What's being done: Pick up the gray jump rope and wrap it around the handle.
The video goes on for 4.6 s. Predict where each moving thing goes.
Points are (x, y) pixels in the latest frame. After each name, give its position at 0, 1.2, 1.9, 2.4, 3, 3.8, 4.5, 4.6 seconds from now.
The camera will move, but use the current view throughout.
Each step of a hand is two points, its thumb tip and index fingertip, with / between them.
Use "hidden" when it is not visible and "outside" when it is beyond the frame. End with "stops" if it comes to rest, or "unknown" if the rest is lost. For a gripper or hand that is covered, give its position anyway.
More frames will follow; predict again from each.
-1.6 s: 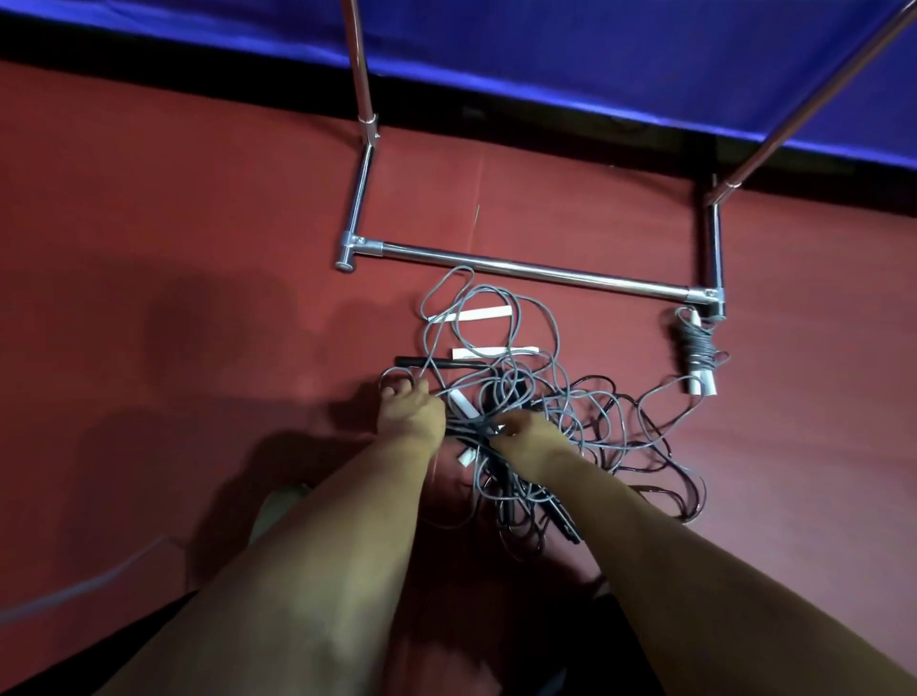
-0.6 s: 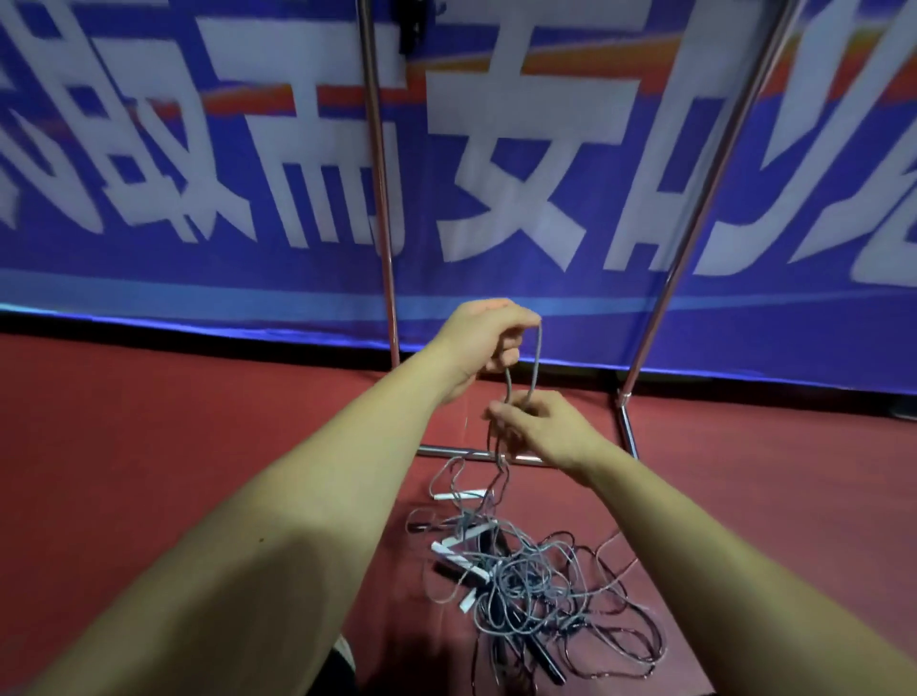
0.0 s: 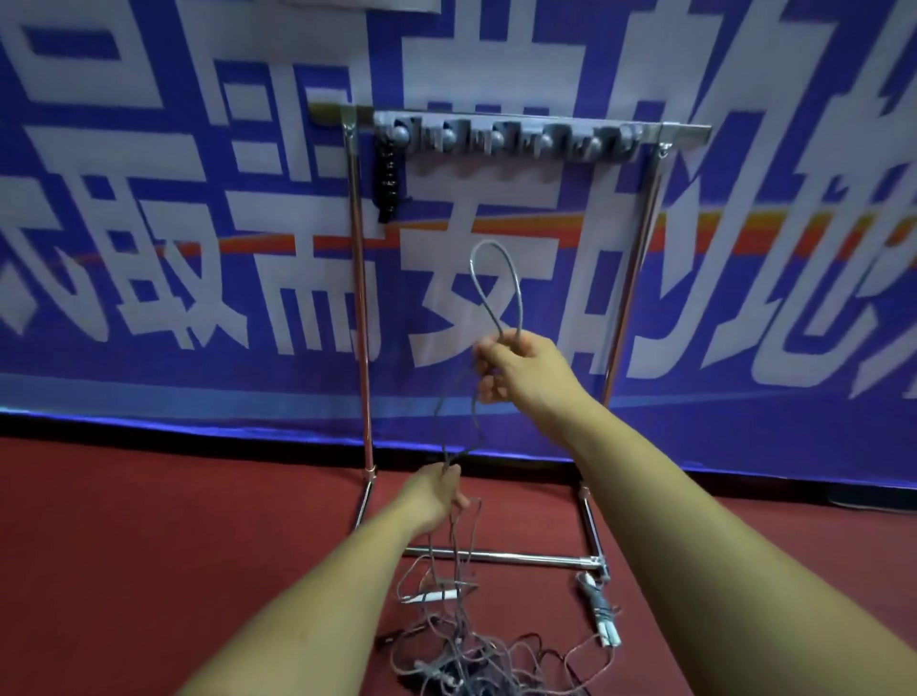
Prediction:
gray jump rope with black handles: (476, 409) (448, 437) (451, 458) (480, 489) (446, 531) (465, 531) (456, 531) (451, 530)
left hand: (454, 467)/(465, 505) (452, 390)/(454, 406) (466, 461)/(462, 444) (453, 540)/(458, 550) (433, 462)/(444, 476) (436, 457)/(448, 467) (441, 458)/(452, 468) (430, 468)/(436, 491)
right hand: (483, 347)/(475, 356) (467, 624)/(482, 601) (458, 479)/(446, 499) (463, 501)/(457, 479) (495, 621)/(474, 597) (514, 668)/(519, 661) (462, 517)/(464, 551) (484, 488)/(478, 525)

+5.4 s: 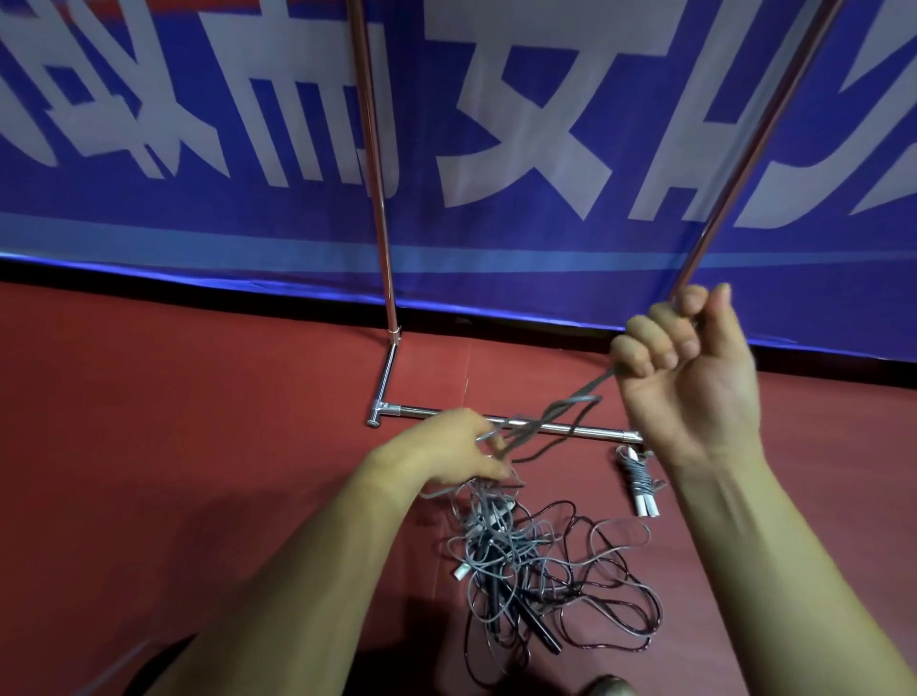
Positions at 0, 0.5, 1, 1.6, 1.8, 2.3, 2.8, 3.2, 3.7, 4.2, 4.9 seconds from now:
gray jump rope with black handles: (542, 426) (508, 401) (507, 404) (521, 385) (516, 387) (497, 406) (485, 404) (489, 403) (523, 400) (553, 389) (577, 387)
left hand: (516, 472)/(504, 466) (516, 420)/(498, 422) (480, 429)/(445, 445) (521, 404)/(525, 399) (514, 410)/(506, 411) (512, 365)/(499, 374) (482, 330)/(475, 347) (447, 319)/(437, 337) (463, 376)/(456, 384) (459, 389)/(462, 387) (531, 439)/(526, 430)
right hand: (707, 283)/(688, 309) (595, 352)/(574, 348) (664, 341)/(630, 347) (615, 317)/(578, 322) (626, 316)/(589, 316) (499, 447)/(496, 424) (498, 411)/(493, 434) (479, 453)/(483, 392) (624, 341)/(606, 333) (635, 316)/(614, 292) (660, 296)/(638, 275)

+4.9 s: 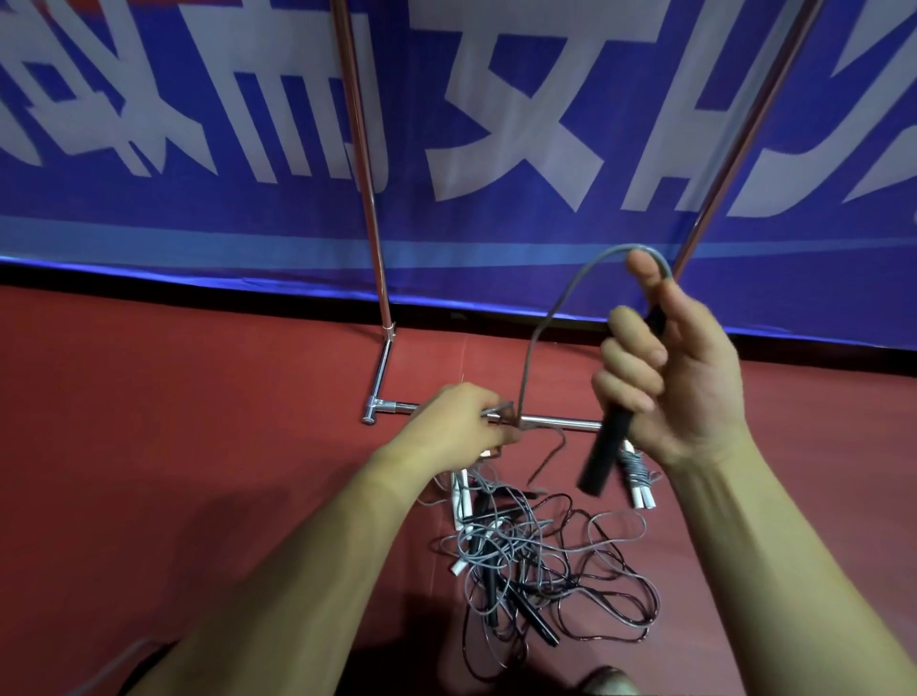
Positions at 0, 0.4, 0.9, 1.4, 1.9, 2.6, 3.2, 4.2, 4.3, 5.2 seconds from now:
gray jump rope with black handles: (566, 380) (555, 386) (530, 432) (518, 431) (483, 453) (467, 378) (566, 397) (563, 384) (576, 378) (500, 388)
left hand: (522, 433)/(517, 424) (527, 406)/(531, 426) (485, 368)/(474, 394) (550, 441)/(526, 466) (457, 508)/(423, 496) (498, 406)/(448, 413) (439, 435)/(421, 438) (501, 432)/(502, 431) (496, 426)/(489, 442) (499, 344)/(519, 365)
right hand: (646, 286)/(623, 264) (606, 325)/(592, 323) (520, 413)/(513, 432) (553, 359)/(537, 378) (612, 377)/(603, 408) (518, 383)/(506, 423) (577, 344)/(534, 338) (550, 322)/(532, 339) (581, 304)/(558, 314) (487, 391)/(490, 393)

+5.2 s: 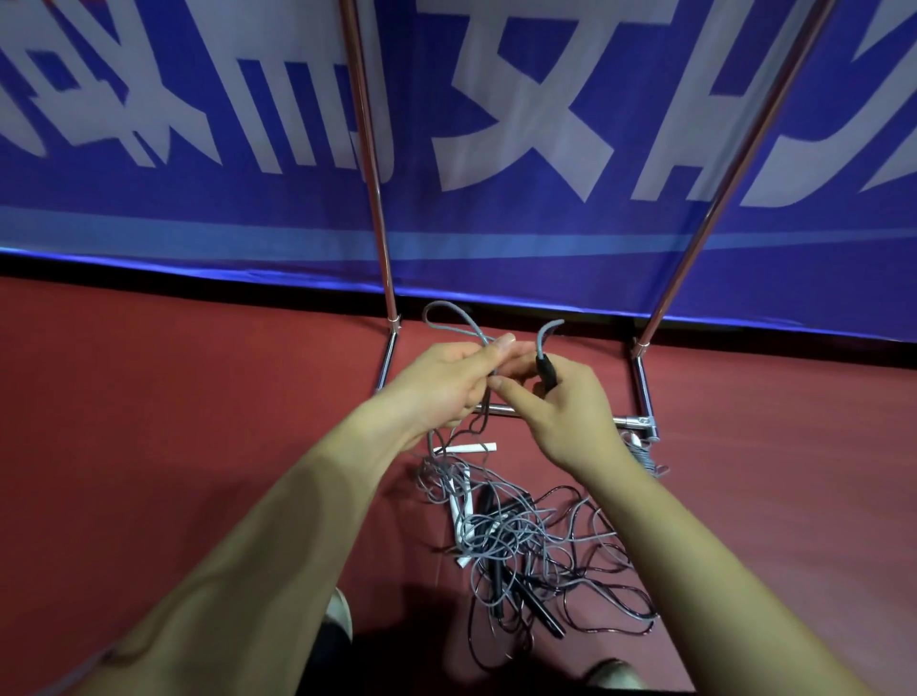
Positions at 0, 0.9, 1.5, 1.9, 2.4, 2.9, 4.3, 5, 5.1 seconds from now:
gray jump rope with black handles: (509, 380) (591, 363) (531, 408) (563, 371) (527, 406) (561, 386) (566, 385) (580, 392) (554, 392)
left hand: (509, 335)/(528, 357) (506, 458)/(515, 436) (512, 365)/(517, 369) (499, 417)/(501, 419) (517, 373)/(523, 395) (501, 413)/(503, 407) (524, 421)/(535, 382) (426, 334)/(439, 372) (445, 316)/(461, 348)
right hand: (496, 383)/(499, 385) (621, 286)/(616, 282) (491, 409)/(511, 416) (552, 317)/(542, 335) (493, 419)/(509, 410) (551, 320)/(541, 336) (557, 317)/(553, 333) (586, 332)/(584, 347) (539, 369)/(540, 371)

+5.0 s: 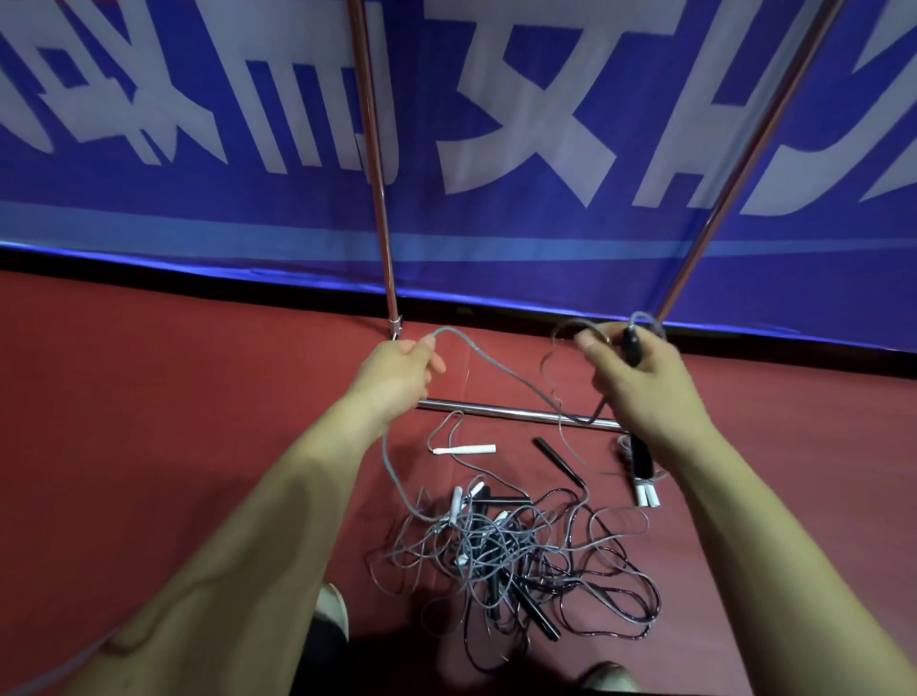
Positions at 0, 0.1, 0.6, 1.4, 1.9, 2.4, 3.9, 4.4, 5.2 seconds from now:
gray jump rope with black handles: (580, 395) (555, 394) (532, 383) (505, 406) (564, 391) (540, 396) (515, 407) (549, 395) (531, 419)
left hand: (429, 335)/(441, 372) (448, 317)/(464, 349) (447, 299)/(480, 316) (491, 336)/(501, 359) (519, 446)/(520, 433) (496, 352)/(498, 368) (473, 308)/(478, 323) (492, 343)/(507, 356) (474, 338)/(478, 353)
right hand: (588, 335)/(585, 350) (541, 371)/(541, 373) (516, 347)/(518, 390) (476, 437)/(506, 438) (546, 328)/(543, 365) (508, 403)/(522, 391) (469, 411)/(482, 418) (528, 352)/(526, 381) (571, 343)/(561, 394)

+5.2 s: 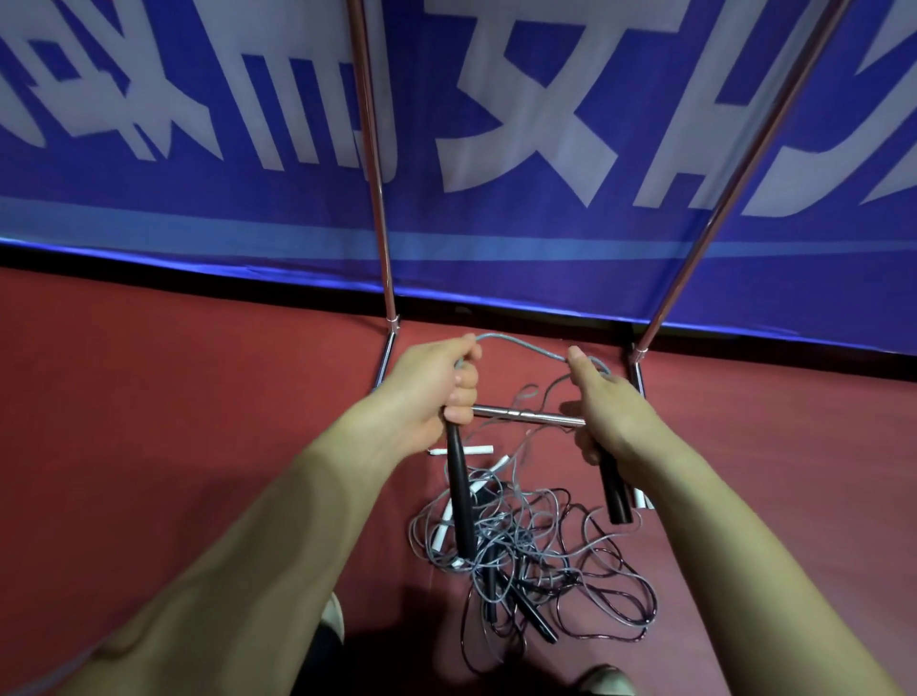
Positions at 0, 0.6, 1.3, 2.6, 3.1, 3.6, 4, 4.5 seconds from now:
gray jump rope with black handles: (530, 423) (500, 450) (516, 456) (560, 433) (537, 480) (537, 429) (553, 432) (552, 450)
left hand: (473, 341)/(477, 356) (477, 337)/(487, 345) (494, 342)/(494, 368) (513, 316)/(527, 370) (524, 458)/(496, 457) (509, 321)/(527, 370) (537, 343)/(552, 372) (541, 352)/(535, 398)
right hand: (571, 346)/(560, 398) (492, 407)/(474, 428) (478, 391)/(473, 420) (520, 436)/(502, 393) (539, 499)/(490, 466) (512, 467)/(479, 424) (513, 421)/(505, 411) (501, 444)/(507, 441)

